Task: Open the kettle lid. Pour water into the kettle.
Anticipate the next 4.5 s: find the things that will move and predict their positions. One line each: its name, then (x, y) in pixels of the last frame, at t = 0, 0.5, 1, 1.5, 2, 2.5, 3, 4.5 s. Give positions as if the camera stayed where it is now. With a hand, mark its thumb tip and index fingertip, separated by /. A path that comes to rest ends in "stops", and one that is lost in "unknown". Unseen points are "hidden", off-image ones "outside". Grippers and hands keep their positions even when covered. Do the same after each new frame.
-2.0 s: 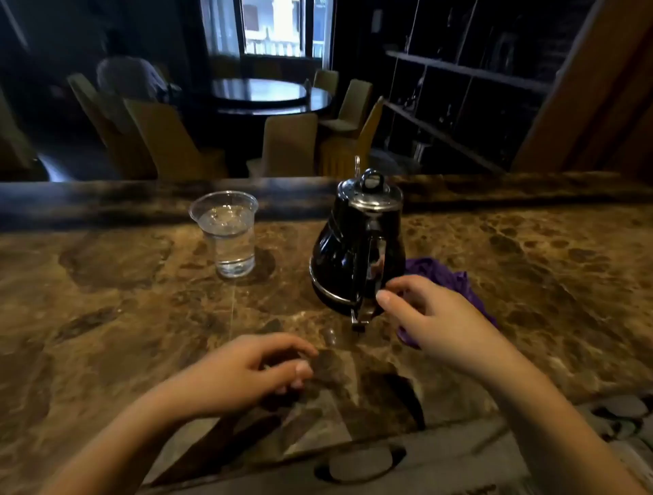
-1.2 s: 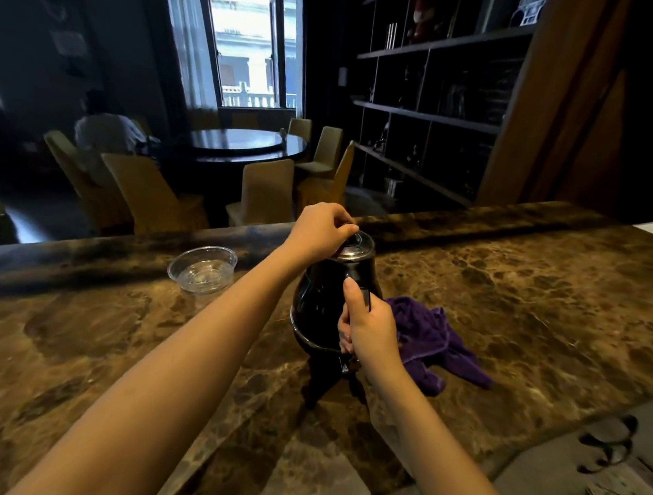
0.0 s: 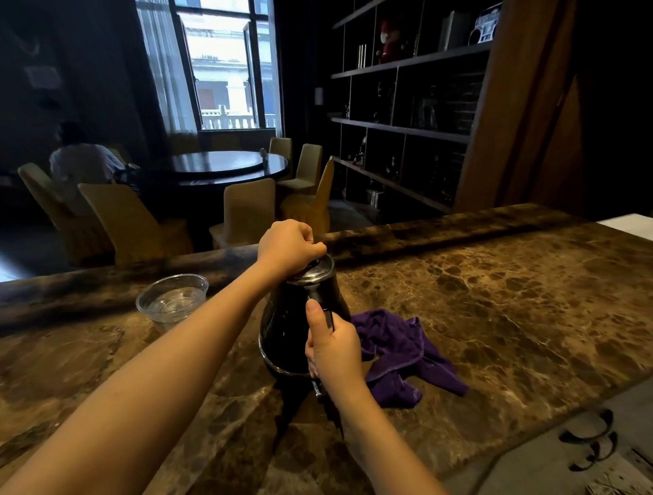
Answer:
black gooseneck kettle: (301, 322) (300, 320) (297, 314) (282, 315) (278, 316) stops
round metal kettle lid: (310, 268) (297, 236) (256, 265) (195, 394) (190, 407) (182, 407) stops
clear plastic cup: (174, 303) (174, 303) (174, 303) (174, 303) (174, 303) (175, 316) (178, 314) (232, 250)
left hand: (323, 242)/(310, 252) (317, 214)/(301, 222) (275, 232)/(255, 249) (209, 366)/(193, 386) (209, 375)/(189, 376) (205, 324)/(164, 300) (208, 331)/(178, 302) (246, 279)/(231, 233)
right hand: (307, 303)/(307, 339) (305, 310)/(307, 347) (304, 302)/(303, 345) (300, 293)/(298, 335) (299, 294)/(299, 335) (298, 294)/(299, 333) (299, 294)/(296, 332) (296, 297)/(300, 334)

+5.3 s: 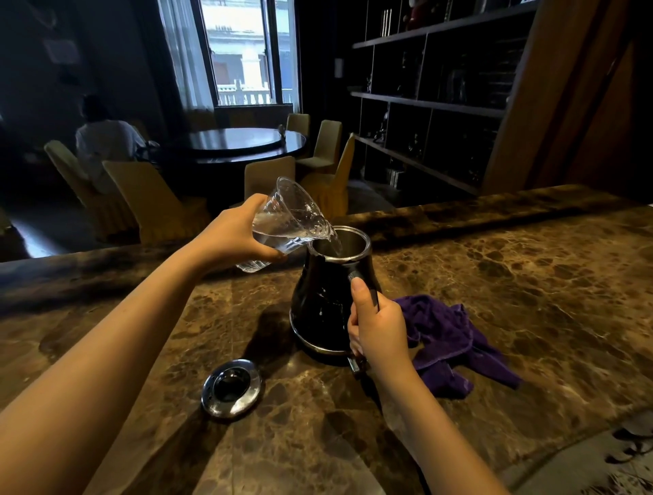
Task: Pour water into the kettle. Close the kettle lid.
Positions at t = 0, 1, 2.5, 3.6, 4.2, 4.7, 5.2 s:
round metal kettle lid: (232, 389) (232, 389) (232, 389) (232, 389) (232, 389) (237, 387) (267, 250)
clear plastic cup: (284, 223) (288, 217) (329, 200) (208, 271) (206, 306) (200, 302) (200, 302)
left hand: (286, 255)/(278, 202) (284, 251)/(286, 191) (307, 201)/(341, 158) (237, 288)/(199, 265) (232, 336)/(196, 307) (239, 377)/(240, 370) (255, 231)/(257, 232)

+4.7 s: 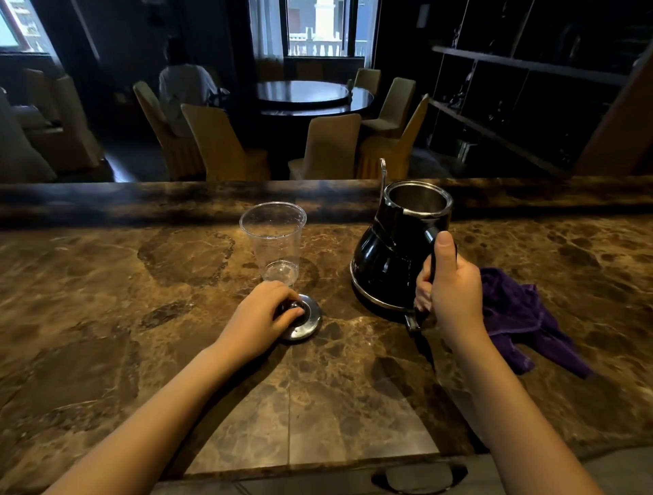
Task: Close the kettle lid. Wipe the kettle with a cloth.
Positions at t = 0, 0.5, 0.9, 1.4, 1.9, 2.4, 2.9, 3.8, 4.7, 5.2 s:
black gooseneck kettle: (401, 250) (406, 250) (415, 254) (417, 250) (434, 244) (432, 248) (431, 257) (414, 260) stops
round metal kettle lid: (299, 316) (349, 189) (424, 198) (414, 204) (413, 201) (406, 197) stops
purple cloth: (521, 319) (521, 319) (521, 319) (521, 319) (521, 319) (521, 319) (513, 307) (531, 315) (490, 307) (492, 310)
left hand: (302, 308)/(303, 303) (343, 167)/(344, 169) (445, 179)/(433, 175) (433, 186)/(428, 177) (438, 185)/(438, 179) (429, 239)/(410, 243) (412, 227)/(394, 253) (368, 224)/(368, 241) (377, 221)/(376, 242) (381, 220)/(379, 245)
right hand: (441, 234)/(422, 276) (440, 234)/(423, 276) (441, 233)/(422, 276) (442, 237)/(425, 275) (433, 237)/(406, 264) (469, 289)/(464, 286) (546, 293)/(541, 290) (488, 239)/(481, 221) (443, 239)/(454, 216) (431, 240)/(452, 213)

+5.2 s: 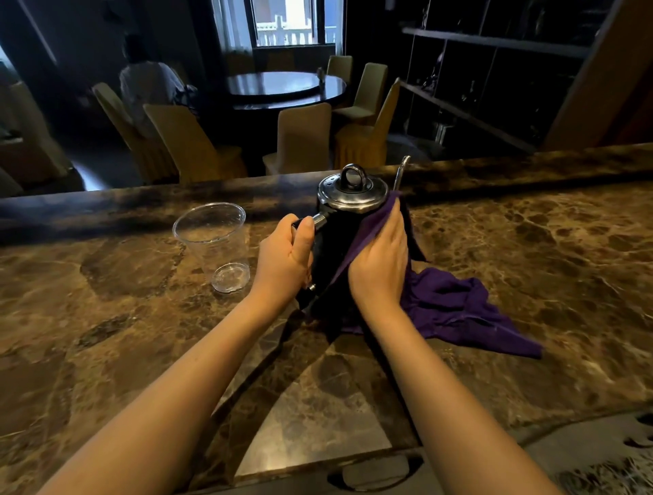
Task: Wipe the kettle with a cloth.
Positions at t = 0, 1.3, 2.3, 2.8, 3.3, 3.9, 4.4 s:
black gooseneck kettle: (349, 250) (346, 246) (362, 253) (375, 255) (375, 256) (373, 249) (359, 254)
purple cloth: (434, 298) (417, 298) (471, 330) (467, 335) (413, 311) (468, 314) (356, 350)
left hand: (310, 215)/(312, 241) (311, 219)/(300, 235) (313, 181)/(304, 209) (352, 160)/(355, 175) (407, 199)/(368, 170) (388, 201)/(377, 175) (366, 198)/(375, 199)
right hand: (372, 231)/(393, 201) (358, 307)/(351, 270) (463, 285)/(456, 272) (477, 314)/(476, 300) (405, 318)/(411, 291) (444, 291)/(438, 256) (320, 331)/(322, 290)

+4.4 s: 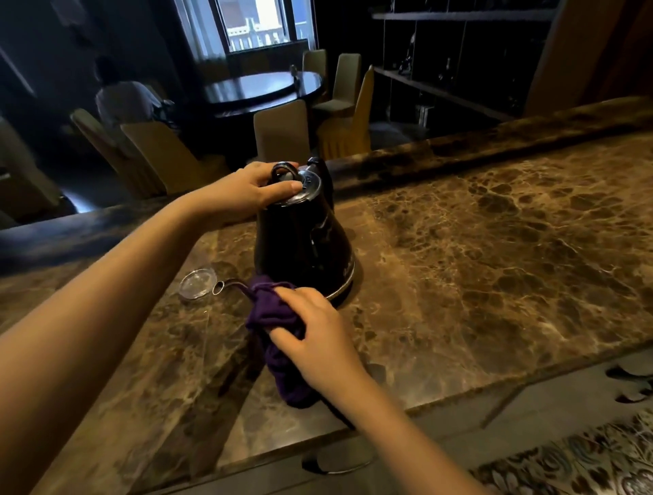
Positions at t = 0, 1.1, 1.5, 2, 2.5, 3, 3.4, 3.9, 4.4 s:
purple cloth: (281, 337) (352, 243) (354, 282) (354, 305) (357, 297) (354, 301) (368, 321) (389, 307) (366, 356)
left hand: (302, 189)/(310, 189) (311, 189)/(320, 172) (303, 186)/(309, 164) (289, 199)/(312, 167) (301, 209)/(302, 185) (300, 205)/(304, 170) (296, 215)/(321, 173) (299, 208)/(316, 164) (307, 209)/(317, 158)
right hand: (268, 324)/(270, 285) (318, 209)/(334, 190) (347, 221)/(339, 214) (342, 269)/(348, 257) (335, 227)/(341, 202) (358, 243)/(353, 231) (380, 288)/(379, 275) (362, 262)/(365, 247) (344, 323)/(342, 299)

